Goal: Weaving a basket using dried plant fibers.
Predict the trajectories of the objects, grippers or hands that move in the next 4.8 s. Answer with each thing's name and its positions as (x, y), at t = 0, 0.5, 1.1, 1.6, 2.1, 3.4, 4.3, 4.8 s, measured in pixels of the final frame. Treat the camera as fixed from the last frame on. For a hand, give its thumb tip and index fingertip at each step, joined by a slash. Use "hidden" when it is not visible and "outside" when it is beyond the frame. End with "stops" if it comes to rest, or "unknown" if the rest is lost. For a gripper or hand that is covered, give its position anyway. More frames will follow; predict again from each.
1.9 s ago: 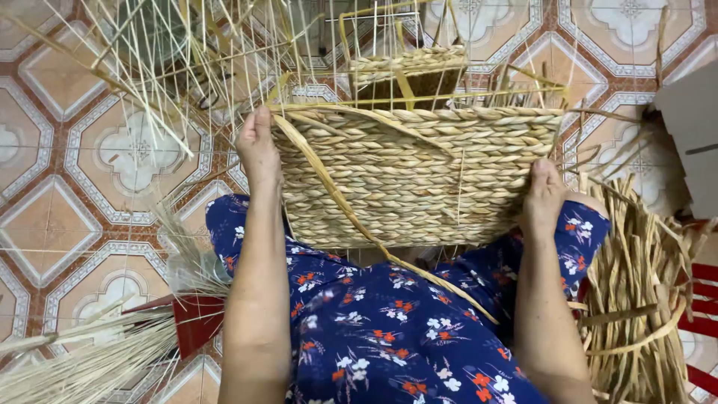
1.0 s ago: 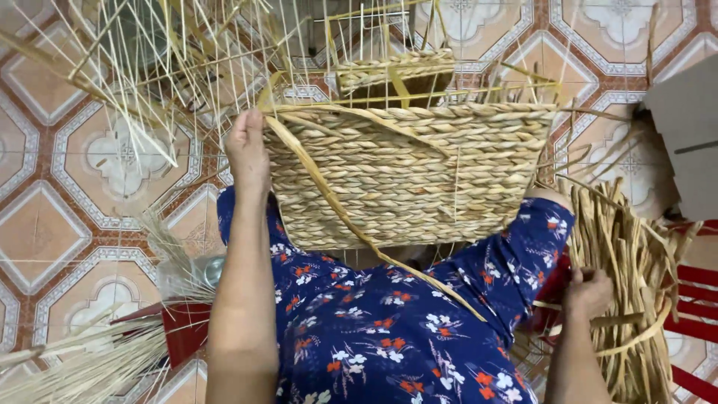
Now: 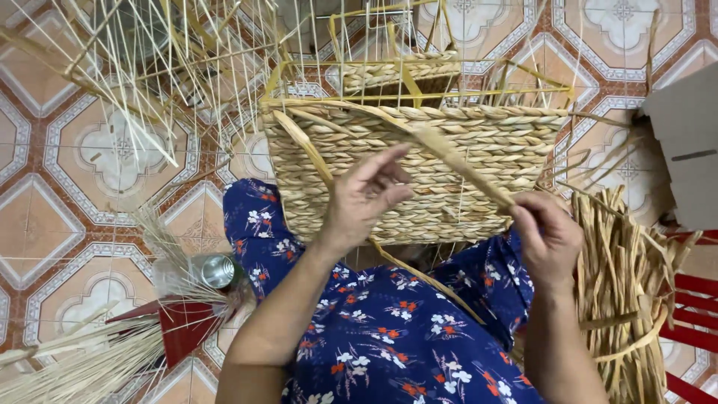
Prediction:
long golden fiber strand: (325, 177) (325, 177) (330, 206) (328, 206) (365, 217) (433, 181) (437, 160) (437, 160)
pale tan fiber strand: (494, 193) (468, 185) (451, 160) (447, 159) (440, 149) (379, 170) (335, 136) (334, 111)
left hand: (411, 193)/(407, 149) (371, 168)/(375, 155) (284, 112)/(281, 106) (291, 127)/(290, 118) (296, 100)/(293, 98) (324, 108)/(318, 106) (323, 102)/(319, 99) (325, 118)/(334, 100)
right hand: (516, 204)/(513, 202) (377, 156)/(377, 142) (317, 111)/(324, 101) (301, 112)/(307, 98) (313, 161)/(318, 151) (404, 94)/(394, 69) (339, 147)/(353, 111) (347, 117)/(350, 104)

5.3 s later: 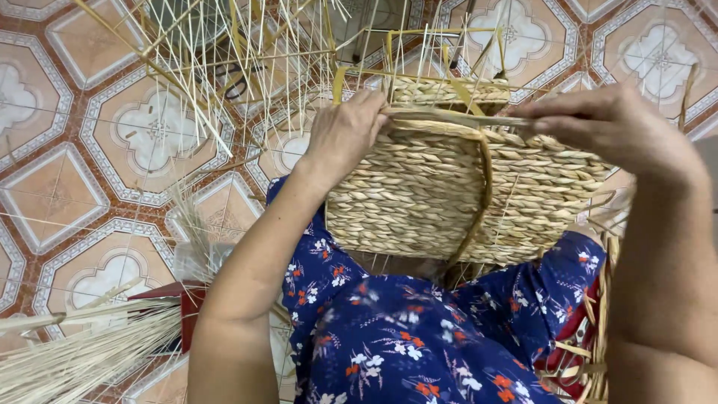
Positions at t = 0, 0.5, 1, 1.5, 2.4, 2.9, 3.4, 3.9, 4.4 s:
long golden fiber strand: (487, 191) (487, 191) (487, 191) (429, 219) (425, 196) (423, 197) (415, 169) (467, 109) (442, 117)
pale tan fiber strand: (494, 120) (536, 129) (513, 121) (514, 134) (465, 156) (536, 153) (446, 187) stops
left hand: (385, 117)/(376, 109) (379, 117)/(381, 104) (376, 121)/(384, 115) (389, 121)/(387, 119) (391, 99)/(402, 76) (391, 112)/(390, 101) (391, 112)/(389, 109) (402, 118)/(394, 114) (395, 113)/(393, 109)
right hand: (541, 127)/(519, 108) (419, 195)/(408, 169) (420, 108)/(412, 77) (454, 150)/(439, 149) (450, 146)/(461, 149) (548, 160)/(545, 153) (435, 186)/(430, 170) (479, 125)/(485, 120) (430, 156)/(427, 135)

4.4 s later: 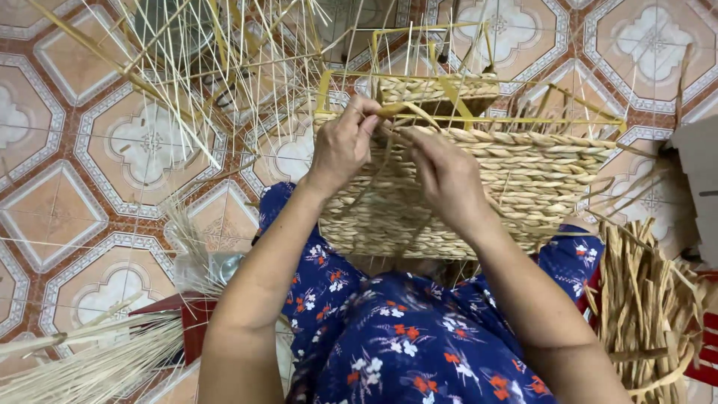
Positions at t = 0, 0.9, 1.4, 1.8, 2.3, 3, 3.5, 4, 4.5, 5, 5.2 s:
long golden fiber strand: (424, 114) (420, 90) (498, 114) (470, 151) (436, 170) (465, 169) (498, 175) (505, 172) (568, 214) stops
pale tan fiber strand: (499, 211) (499, 211) (499, 211) (499, 211) (499, 211) (499, 211) (499, 211) (461, 201) (488, 192) (539, 90) (528, 128)
left hand: (375, 115)/(373, 111) (370, 115)/(371, 114) (378, 117)/(377, 113) (374, 115)/(378, 111) (385, 123)/(389, 114) (388, 103)/(391, 109) (389, 126)/(390, 104) (394, 106)/(393, 101) (407, 134)/(403, 124) (396, 117)/(397, 112) (393, 120)/(394, 108)
right hand: (410, 155)/(406, 134) (395, 120)/(393, 111) (438, 103)/(440, 74) (422, 95)/(425, 101) (445, 130)/(448, 110) (478, 172)/(467, 163) (522, 177)/(518, 170) (391, 142)/(407, 124) (424, 133)/(421, 118) (539, 156)/(528, 160) (427, 126)/(421, 94)

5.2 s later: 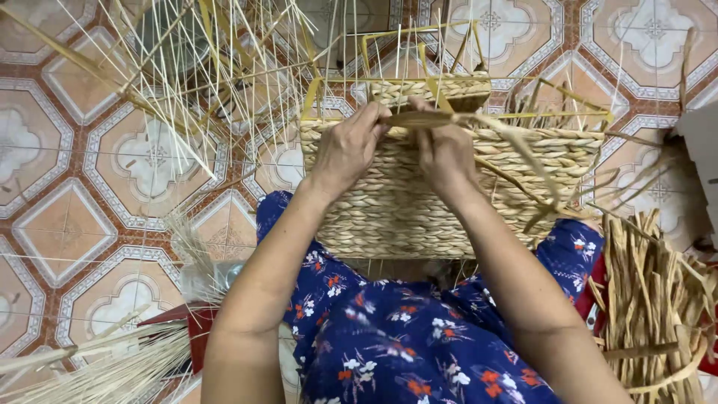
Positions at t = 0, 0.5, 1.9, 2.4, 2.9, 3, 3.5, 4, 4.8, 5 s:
long golden fiber strand: (505, 177) (530, 231) (450, 192) (458, 127) (484, 133) (492, 107) (473, 139) (482, 144) (472, 189) (472, 189)
pale tan fiber strand: (499, 127) (442, 146) (502, 151) (465, 171) (441, 166) (441, 166) (441, 166) (441, 166) (513, 110) (517, 136)
left hand: (383, 125)/(383, 113) (396, 121)/(399, 115) (398, 117)/(401, 108) (416, 145)/(415, 135) (392, 118)/(398, 120) (396, 111)/(400, 113) (420, 133)/(425, 131) (412, 132)/(401, 106) (410, 124)/(408, 111) (408, 128)/(413, 115)
right hand: (416, 129)/(408, 98) (417, 158)/(407, 149) (567, 154)/(561, 159) (461, 128)/(461, 121) (443, 99)/(440, 91) (468, 103)/(466, 97) (480, 148)/(489, 133) (436, 184)/(459, 159) (442, 147)/(438, 122) (436, 105)/(436, 95)

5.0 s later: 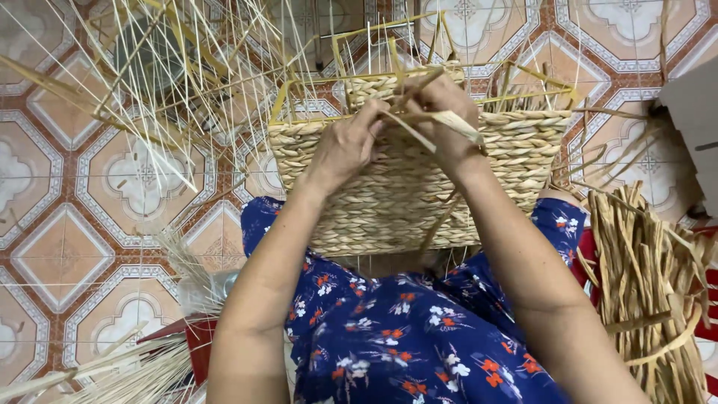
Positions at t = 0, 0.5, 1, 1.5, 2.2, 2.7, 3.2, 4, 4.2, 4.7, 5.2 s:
long golden fiber strand: (449, 202) (449, 202) (449, 202) (449, 202) (506, 145) (516, 202) (420, 163) (434, 170) (440, 132) (461, 90) (440, 111)
pale tan fiber strand: (460, 123) (492, 112) (465, 123) (470, 178) stops
left hand: (380, 122)/(383, 109) (394, 126)/(401, 121) (404, 111)/(404, 110) (375, 124)/(373, 120) (404, 108)/(395, 103) (410, 141)/(413, 129) (403, 148)/(403, 133) (400, 158)/(408, 126) (412, 161)/(409, 124) (393, 143)/(378, 141) (393, 143)/(381, 135)
right hand: (403, 97)/(401, 87) (424, 137)/(436, 104) (441, 133)/(457, 131) (600, 143)/(610, 131) (601, 177)/(597, 152) (559, 153)/(554, 141) (419, 139)/(410, 116) (436, 106)/(439, 107) (475, 75)/(495, 62) (487, 66)/(497, 55) (423, 123)/(415, 125)

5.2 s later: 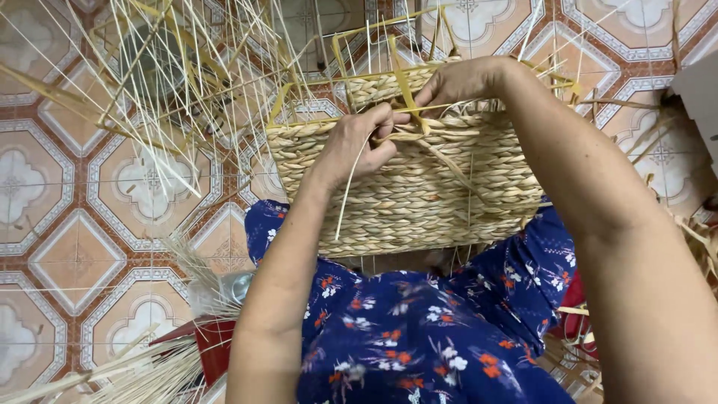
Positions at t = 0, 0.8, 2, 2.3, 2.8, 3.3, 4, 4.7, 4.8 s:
woven rectangular basket: (417, 184) (411, 184) (409, 183) (404, 179) (402, 175) (402, 177) (403, 180) (396, 183) (393, 186)
long golden fiber strand: (432, 108) (425, 110) (433, 108) (440, 106) (447, 99) (418, 103) (307, 138) (488, 177) (495, 173)
pale tan fiber strand: (462, 177) (462, 177) (462, 177) (462, 177) (462, 177) (462, 177) (462, 177) (419, 155) (414, 155)
left hand: (388, 140)/(376, 134) (394, 154)/(382, 143) (373, 104)/(365, 93) (427, 113)/(427, 102) (439, 111)/(436, 108) (413, 120)/(409, 93) (291, 132)/(279, 94) (554, 246)/(563, 226) (542, 268)/(600, 262)
right hand: (420, 120)/(412, 121) (422, 114)/(415, 121) (448, 101)/(441, 104) (451, 101)/(445, 106) (441, 73)/(441, 79) (561, 133)/(549, 126) (527, 144)/(515, 148) (412, 173)/(437, 131) (409, 163)/(426, 135)

